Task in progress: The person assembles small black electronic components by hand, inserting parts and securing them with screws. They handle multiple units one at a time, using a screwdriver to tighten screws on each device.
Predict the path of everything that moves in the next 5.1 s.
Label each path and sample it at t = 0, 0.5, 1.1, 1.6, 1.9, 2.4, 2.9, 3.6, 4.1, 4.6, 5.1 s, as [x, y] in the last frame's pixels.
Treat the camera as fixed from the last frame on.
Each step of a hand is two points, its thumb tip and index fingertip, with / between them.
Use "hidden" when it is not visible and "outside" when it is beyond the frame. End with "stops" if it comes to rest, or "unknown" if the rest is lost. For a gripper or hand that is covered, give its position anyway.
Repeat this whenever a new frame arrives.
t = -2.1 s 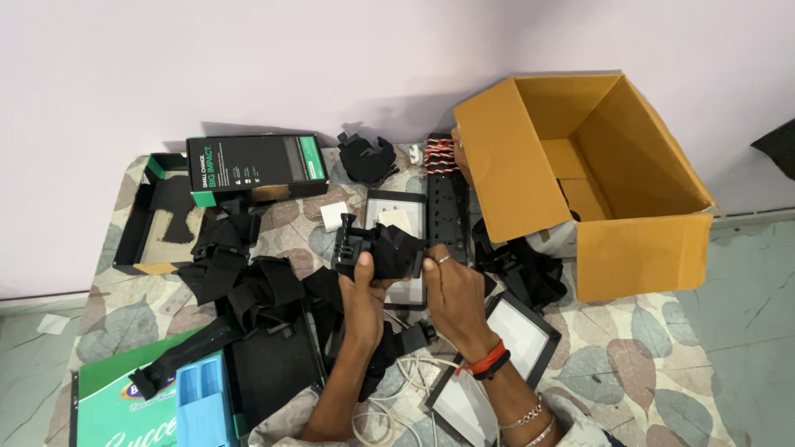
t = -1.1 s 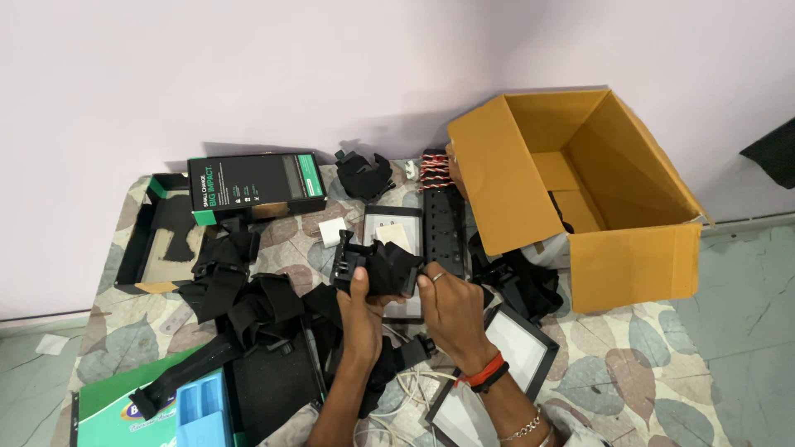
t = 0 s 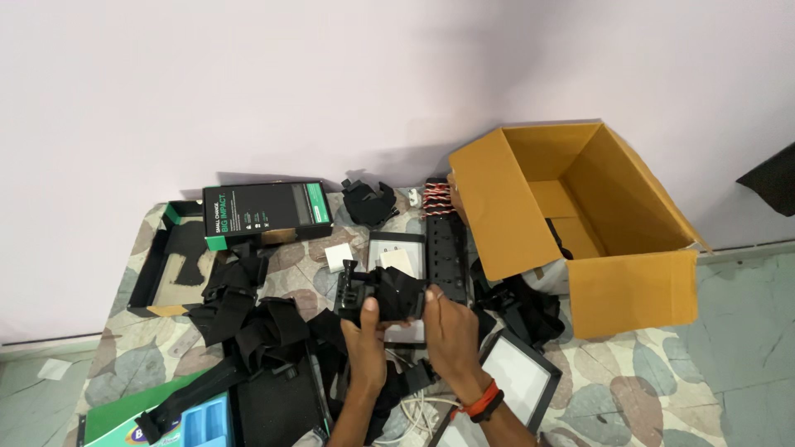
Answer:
black strap mount with thumbscrew: [381, 294] [381, 295] [380, 296] [380, 296] [390, 297] [385, 297] [396, 302] [377, 295] [374, 297] [376, 295] [413, 307]
left hand: [372, 299]/[387, 294] [368, 298]/[390, 296] [368, 300]/[378, 292] [369, 300]/[387, 302] [386, 310]/[375, 292] [381, 302]/[383, 298] [403, 318]/[379, 292] [365, 306]/[364, 296] [364, 300]/[383, 299] [371, 311]/[365, 287] [411, 313]/[398, 283]
right hand: [434, 298]/[425, 301] [432, 296]/[429, 313] [431, 294]/[427, 310] [430, 296]/[429, 312] [436, 286]/[423, 313] [432, 284]/[422, 316] [430, 286]/[419, 311] [430, 297]/[428, 308] [424, 298]/[424, 309] [423, 299]/[420, 324] [445, 294]/[445, 265]

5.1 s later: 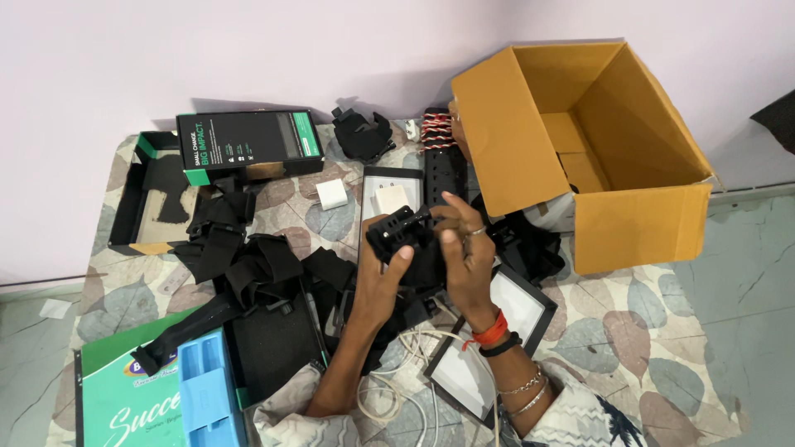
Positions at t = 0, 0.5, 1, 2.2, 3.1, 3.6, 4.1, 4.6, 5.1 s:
black strap mount with thumbscrew: [411, 242] [409, 247] [414, 256] [402, 253] [411, 264] [411, 267] [409, 273] [406, 261] [406, 272]
left hand: [409, 249]/[395, 218] [400, 245]/[387, 210] [427, 260]/[405, 229] [426, 261]/[397, 223] [422, 263]/[405, 241] [425, 263]/[413, 238] [416, 243]/[408, 228] [423, 258]/[409, 233] [411, 247]/[411, 234]
right hand: [446, 227]/[447, 197] [434, 231]/[434, 218] [461, 218]/[445, 248] [453, 199]/[425, 233] [481, 204]/[458, 219] [477, 213]/[461, 223] [467, 216]/[451, 227] [465, 206]/[452, 223] [461, 215]/[458, 238]

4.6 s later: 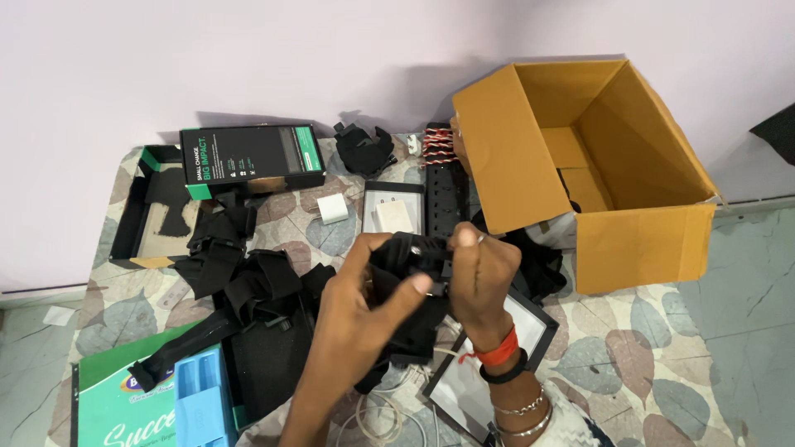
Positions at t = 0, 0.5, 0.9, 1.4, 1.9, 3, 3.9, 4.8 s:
black strap mount with thumbscrew: [407, 283] [407, 294] [395, 271] [398, 276] [400, 270] [392, 248] [374, 224] [392, 245]
left hand: [424, 281]/[410, 255] [413, 270]/[412, 255] [407, 261]/[394, 240] [419, 281]/[393, 248] [416, 278]/[391, 243] [372, 242]/[344, 196] [417, 262]/[337, 208] [425, 290]/[362, 194]
right hand: [467, 229]/[453, 244] [463, 237]/[459, 259] [456, 226]/[444, 243] [462, 216]/[446, 256] [457, 214]/[444, 257] [422, 239]/[411, 222] [422, 224]/[414, 216] [429, 240]/[427, 234]

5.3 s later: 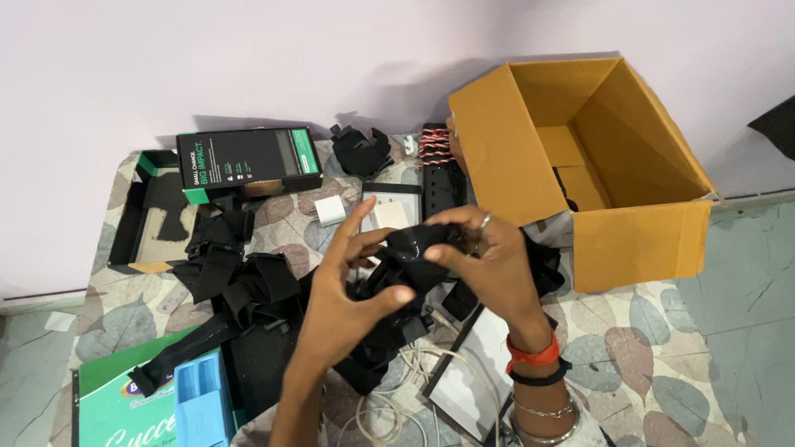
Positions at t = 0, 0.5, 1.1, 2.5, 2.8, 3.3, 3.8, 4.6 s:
black strap mount with thumbscrew: [409, 258] [387, 242] [403, 260] [389, 254] [401, 263] [404, 273] [399, 270] [381, 257]
left hand: [416, 293]/[368, 199] [403, 258]/[353, 210] [405, 258]/[382, 233] [401, 262]/[364, 228] [422, 289]/[376, 234] [422, 298]/[387, 256] [418, 294]/[375, 261] [393, 262]/[354, 242]
right hand: [425, 251]/[431, 225] [432, 231]/[435, 212] [470, 252]/[471, 244] [462, 221]/[451, 252] [453, 219]/[452, 264] [438, 222]/[440, 267] stops

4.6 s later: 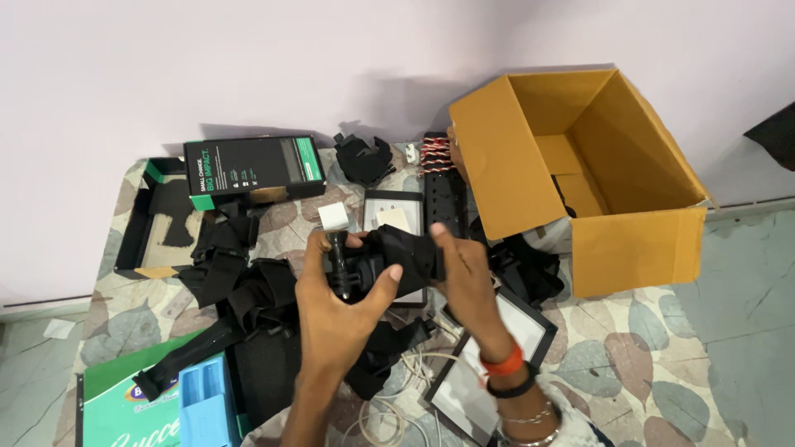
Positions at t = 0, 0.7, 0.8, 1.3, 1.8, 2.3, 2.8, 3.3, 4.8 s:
black strap mount with thumbscrew: [383, 262] [369, 253] [364, 249] [371, 259] [430, 287] [424, 283] [392, 271] [396, 274] [401, 282]
left hand: [395, 267]/[356, 247] [380, 252]/[305, 211] [362, 251]/[310, 221] [376, 254]/[361, 236] [452, 293]/[417, 256] [445, 285]/[403, 250] [411, 261]/[381, 237] [408, 258]/[389, 238] [419, 269]/[387, 248]
right hand: [438, 229]/[438, 276] [388, 274]/[392, 226] [377, 272]/[389, 228] [427, 251]/[431, 223] [488, 260]/[463, 275] [472, 251]/[455, 261] [430, 230]/[440, 260] [441, 234]/[440, 252] [454, 224]/[436, 260]

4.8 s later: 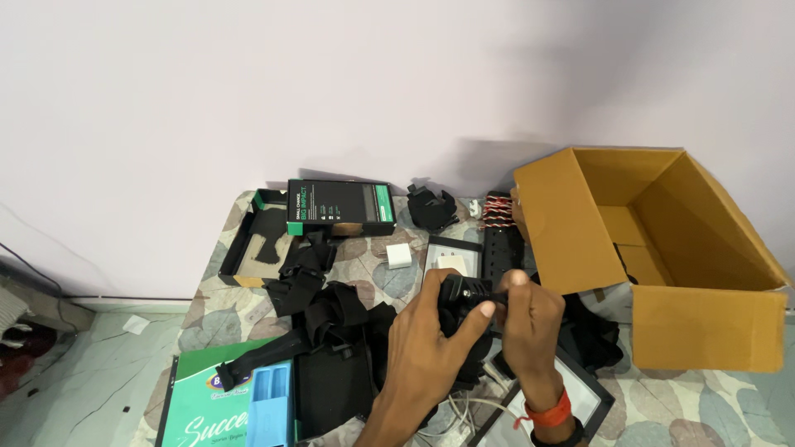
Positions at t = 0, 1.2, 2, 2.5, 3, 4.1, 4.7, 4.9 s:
black strap mount with thumbscrew: [467, 315] [484, 319] [480, 317] [487, 321] [483, 321] [467, 312] [439, 289] [427, 275]
left hand: [489, 303]/[459, 283] [513, 325]/[476, 292] [514, 333]/[476, 294] [520, 342]/[479, 294] [516, 335]/[473, 291] [499, 322]/[457, 288] [457, 287]/[433, 275] [409, 273]/[399, 267]
right hand: [519, 271]/[498, 303] [540, 285]/[514, 294] [518, 269]/[496, 305] [536, 271]/[511, 296] [531, 277]/[505, 294] [508, 272]/[498, 317] [518, 269]/[491, 296] [494, 278]/[483, 301]

